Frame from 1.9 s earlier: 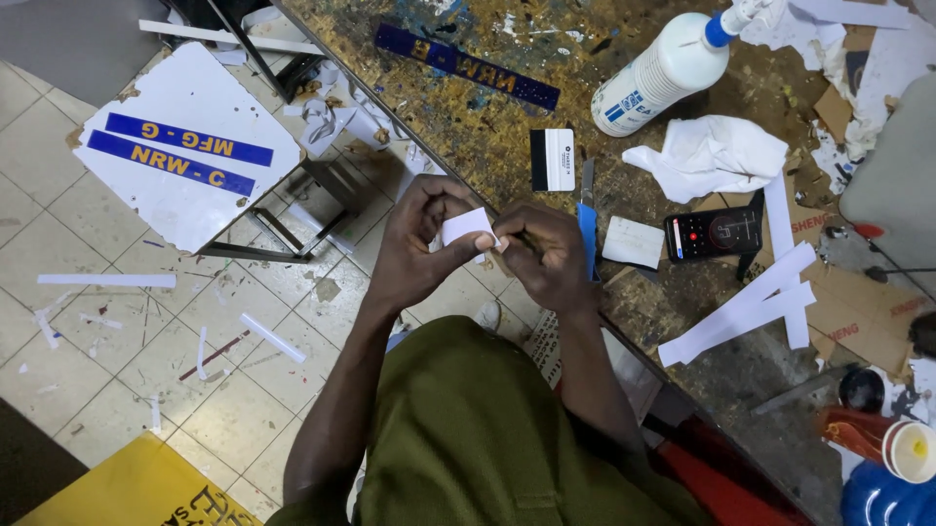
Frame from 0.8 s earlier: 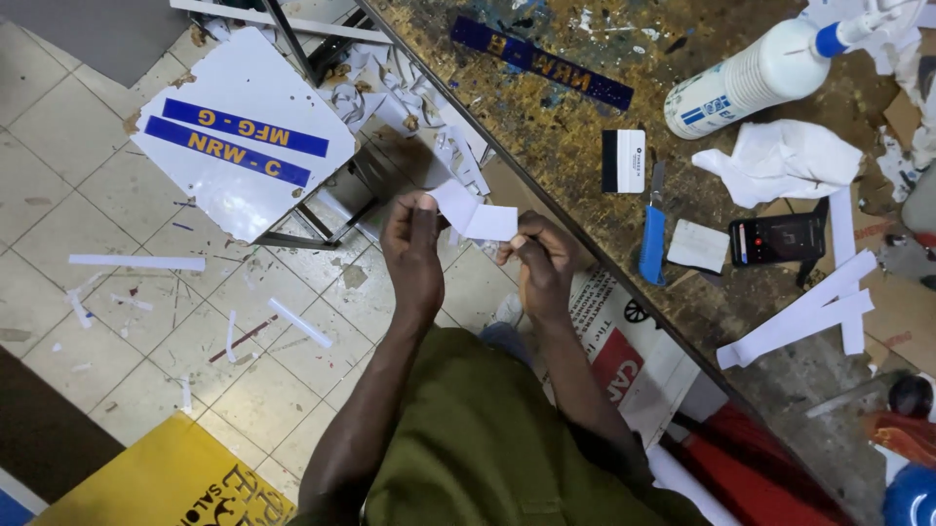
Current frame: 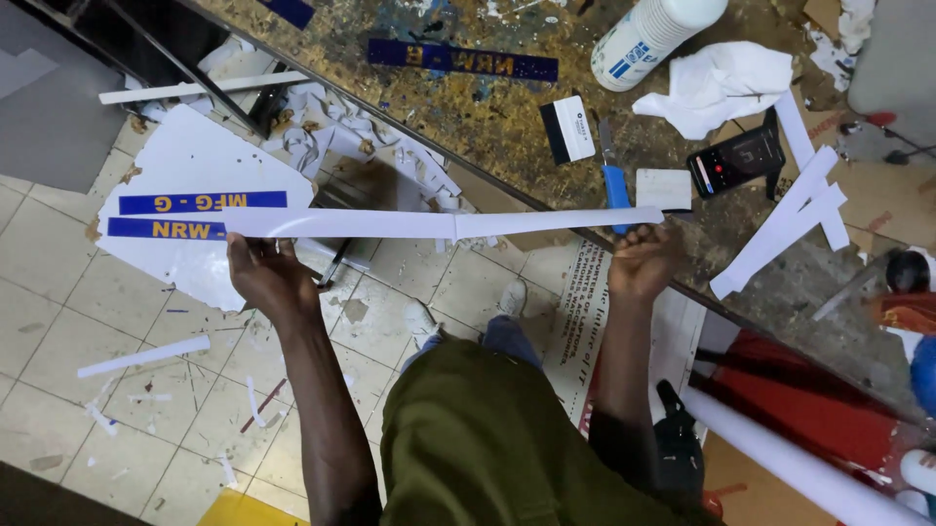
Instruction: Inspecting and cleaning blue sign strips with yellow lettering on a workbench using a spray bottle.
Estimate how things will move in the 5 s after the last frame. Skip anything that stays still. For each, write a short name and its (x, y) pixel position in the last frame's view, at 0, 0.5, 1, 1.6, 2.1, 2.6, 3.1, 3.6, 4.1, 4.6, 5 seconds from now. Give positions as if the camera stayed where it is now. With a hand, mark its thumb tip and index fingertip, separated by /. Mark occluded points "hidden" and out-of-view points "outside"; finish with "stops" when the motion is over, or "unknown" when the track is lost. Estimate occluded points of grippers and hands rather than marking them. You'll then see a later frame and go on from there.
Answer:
white vinyl strip: (339, 224) (306, 207) (477, 164) (622, 90) (689, 81) (792, 103) (765, 77) outside (682, 20) (623, 79) (497, 157)
white backing paper strip: (559, 221) (568, 242) hidden hidden hidden hidden hidden hidden hidden (571, 274) (571, 274)
white spray bottle with blue trigger: (654, 32) (654, 32) (654, 32) (654, 32) (654, 32) (654, 32) (654, 32) (654, 32) (671, 41) (687, 132) (539, 312)
left hand: (233, 237)/(246, 240) (272, 210)/(280, 211) (444, 143)/(438, 148) (608, 8)/(579, 62) (694, 6)/(667, 29) (800, 39)/(775, 51) outside/(750, 21) outside outside (585, 29)/(572, 35) (445, 127)/(455, 132)
right hand: (661, 225)/(658, 231) (600, 247)/(598, 248) (603, 210)/(595, 186) (717, 6)/outside (733, 84)/(770, 46) (779, 153)/(774, 149) (757, 125)/(745, 118) outside outside (800, 91)/(806, 6) (576, 305)/(563, 222)

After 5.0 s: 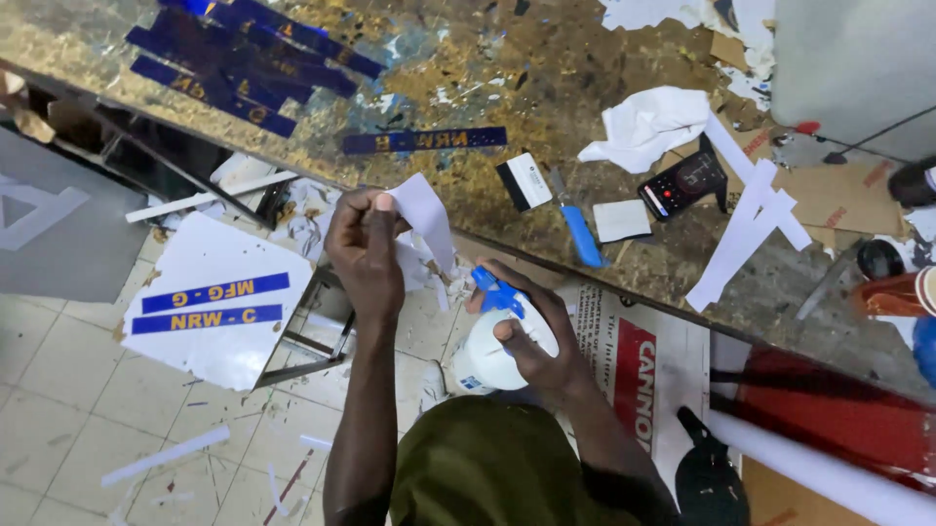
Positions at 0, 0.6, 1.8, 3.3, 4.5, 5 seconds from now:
white vinyl strip: (426, 216) (433, 244) (617, 298) (643, 245) (649, 194) (599, 192)
white spray bottle with blue trigger: (500, 348) (522, 403) (651, 386) (647, 416) (633, 402) (637, 397)
left hand: (376, 199)/(388, 201) (388, 238)/(400, 238) (582, 272)/(587, 278) (613, 212)/(614, 217) (617, 154)/(624, 157) (564, 156)/(576, 156)
right hand: (501, 329)/(486, 261) (561, 394)/(527, 323) (684, 383)/(655, 321) (700, 403)/(678, 341) (677, 367)/(668, 313) (674, 357)/(662, 301)

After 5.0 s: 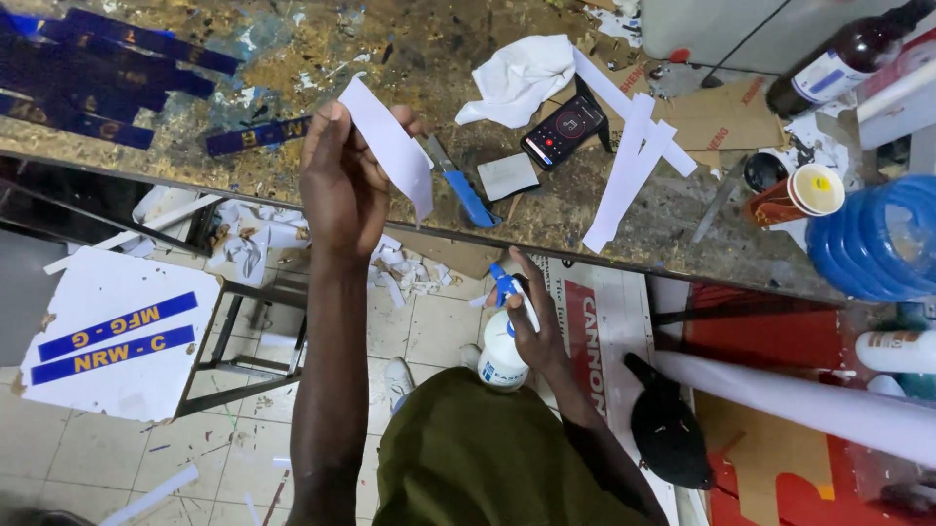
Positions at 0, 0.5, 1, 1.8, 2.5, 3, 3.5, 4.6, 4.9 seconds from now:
white vinyl strip: (390, 146) (393, 168) (392, 214) (235, 247) (219, 214) (237, 171) (196, 228) (119, 398) (143, 375)
white spray bottle with blue trigger: (505, 348) (493, 345) (478, 337) (426, 326) (434, 115) (441, 55) stops
left hand: (338, 114)/(354, 112) (344, 140)/(357, 140) (338, 183)/(353, 179) (170, 213)/(190, 209) (161, 218)/(171, 214) (183, 173)/(204, 181) (142, 239)/(160, 234) (121, 415)/(128, 405) (154, 394)/(143, 390)
right hand: (523, 301)/(517, 250) (541, 335)/(525, 259) (508, 324)/(485, 251) (423, 284)/(413, 237) outside outside (341, 168)/(336, 172) (125, 400)/(145, 402) (164, 364)/(179, 375)

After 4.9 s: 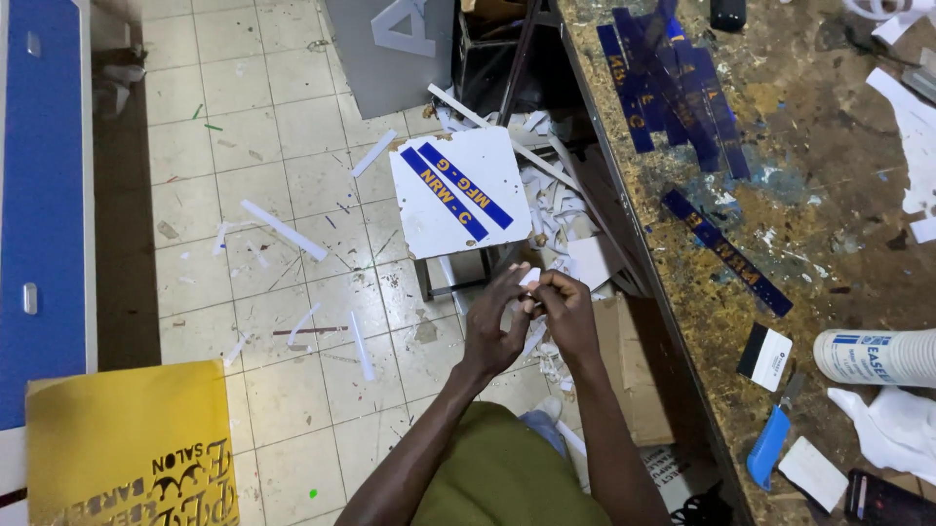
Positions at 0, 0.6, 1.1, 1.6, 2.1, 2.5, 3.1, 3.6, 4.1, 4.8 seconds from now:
white vinyl strip: (529, 278) (567, 300) (627, 293) (708, 284) (741, 275) (738, 246) (734, 246) (730, 246) (727, 248) (736, 248)
left hand: (532, 301)/(529, 290) (546, 316)/(546, 309) (544, 288)/(542, 283) (617, 241)/(608, 238) (667, 219)/(662, 220) (679, 178)/(680, 184) (679, 185)/(676, 188) (681, 185)/(677, 188) (676, 194)/(666, 195) (683, 196)/(678, 196)
right hand: (533, 281)/(528, 295) (613, 299)/(610, 296) (729, 318)/(724, 314) (814, 337)/(804, 337) (818, 337)/(818, 338) (803, 313)/(801, 316) stops

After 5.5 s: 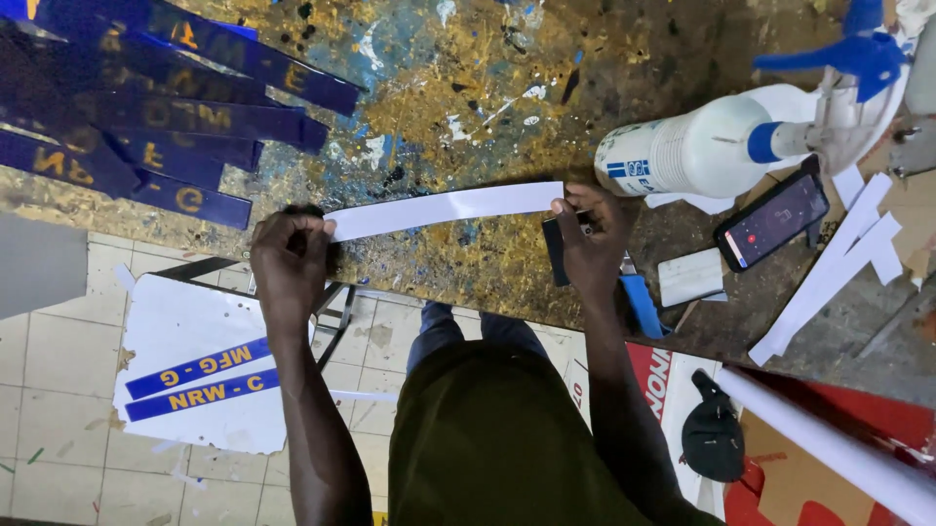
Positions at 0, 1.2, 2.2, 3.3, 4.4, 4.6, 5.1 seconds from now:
left hand: (329, 223)/(323, 228) (330, 222)/(322, 229) (337, 223)/(327, 228) (332, 226)/(322, 228) (437, 242)/(442, 223) (416, 240)/(415, 227) (425, 224)/(429, 207)
right hand: (561, 199)/(570, 188) (556, 191)/(569, 177) (558, 193)/(563, 185) (554, 192)/(552, 184) (553, 180)/(549, 177) stops

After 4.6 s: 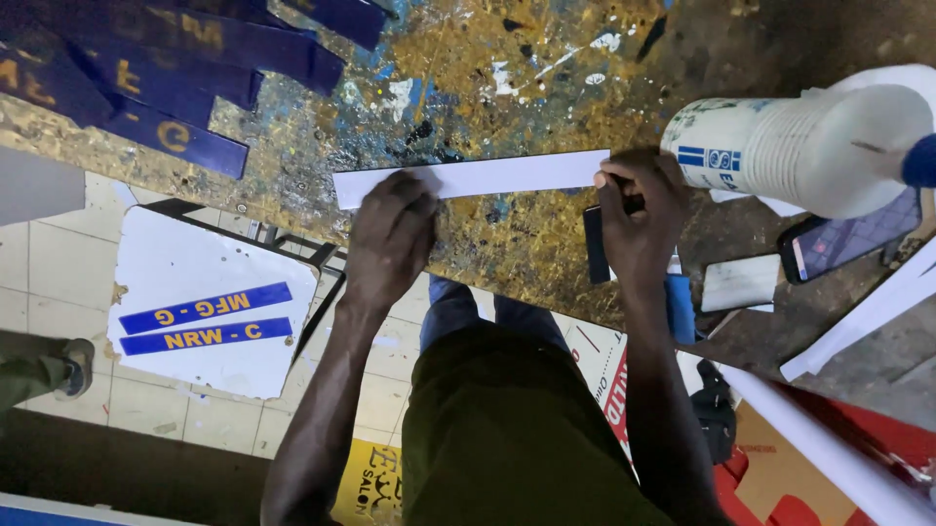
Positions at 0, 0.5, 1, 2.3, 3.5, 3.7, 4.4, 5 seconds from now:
white vinyl strip: (471, 178) (474, 175) (475, 174) (474, 177) (475, 172) (472, 175) (453, 173) (452, 254)
blue sign strip lettered NRW - B: (471, 175) (471, 175) (471, 175) (471, 175) (475, 172) (472, 174) (452, 173) (450, 259)
left hand: (435, 215)/(435, 200) (448, 197)/(454, 178) (447, 188)/(452, 183) (450, 243)/(406, 182) (385, 201)/(358, 169) (387, 200)/(354, 171) (265, 162)/(248, 154) (134, 276)/(150, 251)
right hand: (606, 163)/(601, 161) (605, 160)/(602, 160) (606, 163)/(601, 161) (603, 169)/(602, 166) (587, 175)/(606, 129) (591, 173)/(607, 138) (635, 185)/(633, 154) (728, 255)/(742, 217)

